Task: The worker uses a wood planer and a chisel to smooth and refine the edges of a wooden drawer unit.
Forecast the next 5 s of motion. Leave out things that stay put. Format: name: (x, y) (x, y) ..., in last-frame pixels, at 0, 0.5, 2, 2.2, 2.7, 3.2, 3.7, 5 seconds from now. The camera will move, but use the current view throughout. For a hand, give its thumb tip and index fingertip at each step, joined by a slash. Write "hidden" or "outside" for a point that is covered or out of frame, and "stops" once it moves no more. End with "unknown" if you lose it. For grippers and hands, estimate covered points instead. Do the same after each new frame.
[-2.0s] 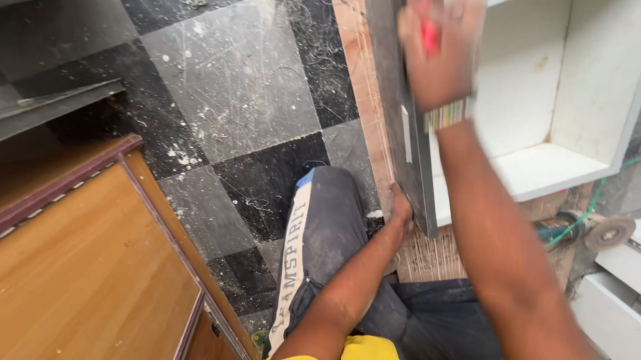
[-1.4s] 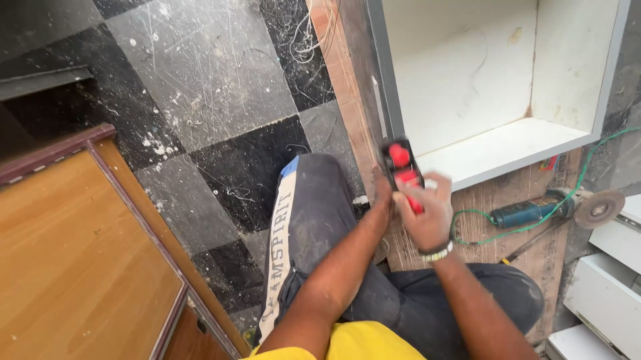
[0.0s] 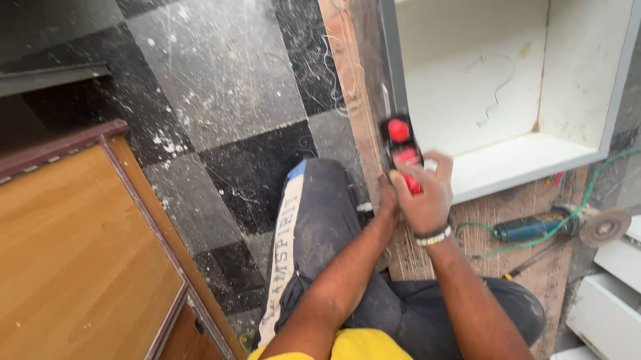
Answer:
red and black hand plane: (404, 152) hidden (395, 93) (414, 200) (399, 69) (415, 211) (414, 233) (403, 173)

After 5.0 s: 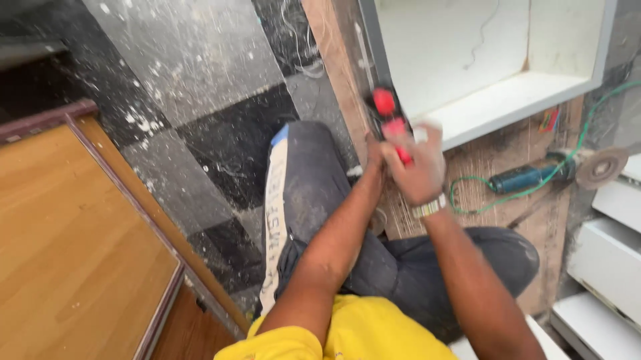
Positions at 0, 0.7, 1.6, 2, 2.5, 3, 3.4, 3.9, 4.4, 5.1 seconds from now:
red and black hand plane: (392, 122) (373, 42) (542, 210) (567, 230) (576, 263) (580, 244) (548, 179) (519, 154) (525, 195) (541, 222)
left hand: (374, 124)/(399, 123) (367, 127)/(391, 120) (416, 148)/(383, 124) (412, 164)/(390, 131) (469, 193)/(478, 148) (415, 143)/(441, 114) (427, 153)/(398, 135) (417, 163)/(391, 151) (420, 158)/(393, 159) (435, 158)/(423, 163)
right hand: (389, 151)/(395, 137) (364, 76)/(372, 61) (575, 231)/(551, 196) (595, 255)/(553, 220) (607, 288)/(550, 258) (609, 270)/(555, 231) (570, 208)/(532, 179) (557, 165)/(517, 136) (539, 214)/(525, 187) (554, 246)/(534, 207)

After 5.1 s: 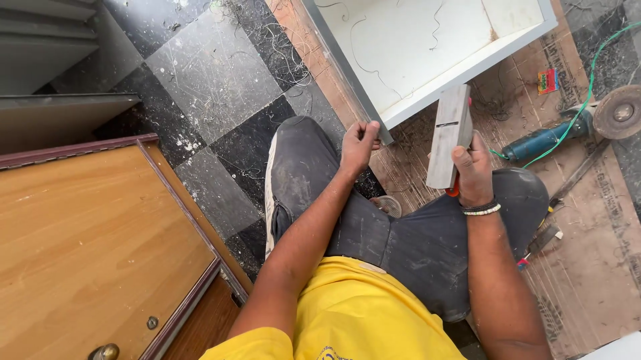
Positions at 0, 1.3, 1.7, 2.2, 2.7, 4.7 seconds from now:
red and black hand plane: (451, 138) (446, 135) (414, 137) (392, 131) (375, 110) hidden
left hand: (376, 123)/(374, 133) (384, 140)/(380, 144) (362, 124)/(384, 145) (384, 123)/(392, 126) (373, 127)/(396, 128) (378, 141)/(401, 155)
right hand: (459, 150)/(451, 132) (455, 149)/(447, 132) (413, 155)/(417, 139) (390, 155)/(393, 139) (375, 134)/(379, 119) unknown

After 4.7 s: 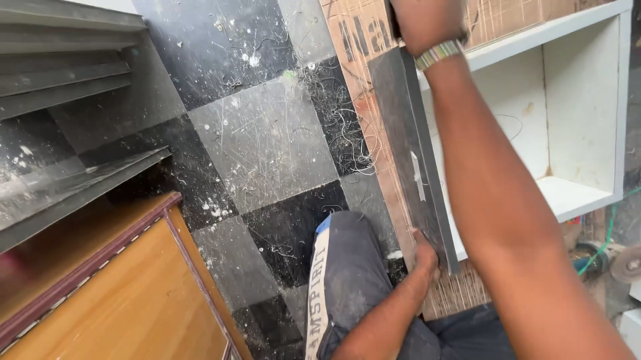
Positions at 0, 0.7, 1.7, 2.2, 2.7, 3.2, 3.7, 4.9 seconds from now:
red and black hand plane: hidden (615, 273) (581, 274) outside outside (491, 343) (485, 315) outside
left hand: (414, 225)/(431, 238) (419, 48)/(400, 33) (318, 59)/(318, 53) (478, 275)/(446, 245) (426, 250)/(432, 256) (412, 226)/(440, 232) (414, 223)/(435, 228) (464, 250)/(485, 226)

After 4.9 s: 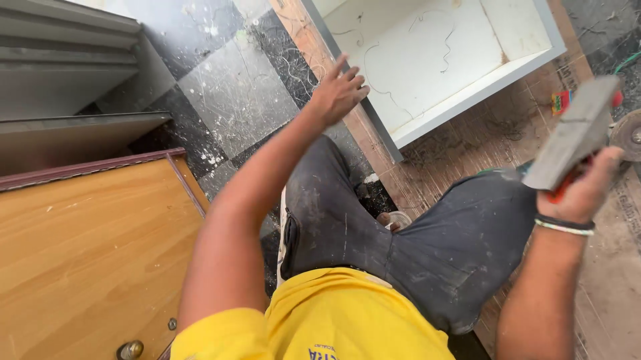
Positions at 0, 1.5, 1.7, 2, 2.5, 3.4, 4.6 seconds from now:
red and black hand plane: (574, 135) hidden hidden hidden (474, 195) stops
chisel with blue and red handle: (586, 266) (586, 266) (523, 282) (562, 292) (529, 263) (449, 192) (417, 200)
left hand: (366, 106)/(368, 76) (351, 52)/(350, 52) (349, 33)/(343, 42) (346, 22)/(341, 25) (328, 5)/outside (372, 125)/(367, 118) (394, 154)/(378, 170)
right hand: (607, 155)/(585, 139) (542, 261)/(549, 273) (537, 267)/(546, 278) (566, 257)/(561, 262) unknown

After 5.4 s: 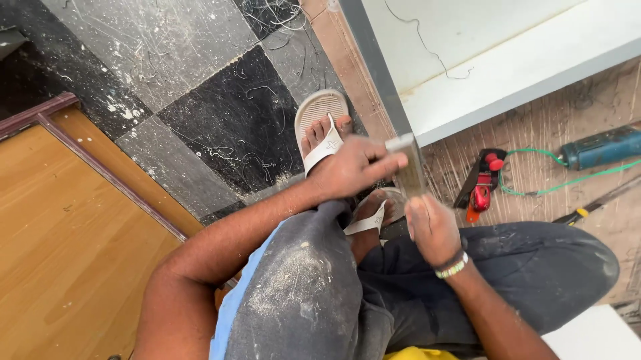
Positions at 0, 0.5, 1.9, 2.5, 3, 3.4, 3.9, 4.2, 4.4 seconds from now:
chisel with blue and red handle: (412, 180) (411, 177) (399, 165) (397, 175) (398, 166) (398, 169) (525, 190) (544, 196) (534, 209)
left hand: (404, 165)/(380, 171) (403, 162)/(380, 168) (393, 150)/(370, 160) (393, 143)/(379, 149) (395, 146)/(368, 156) (392, 144)/(366, 154) (403, 111)/(389, 121) (401, 125)/(386, 135) (378, 106)/(371, 120)
right hand: (414, 199)/(411, 215) (412, 199)/(408, 214) (400, 193)/(394, 208) (397, 189)/(390, 205) (399, 191)/(391, 206) (394, 187)/(387, 204) (504, 209)/(475, 218) (560, 208)/(520, 219) (548, 217)/(510, 222)

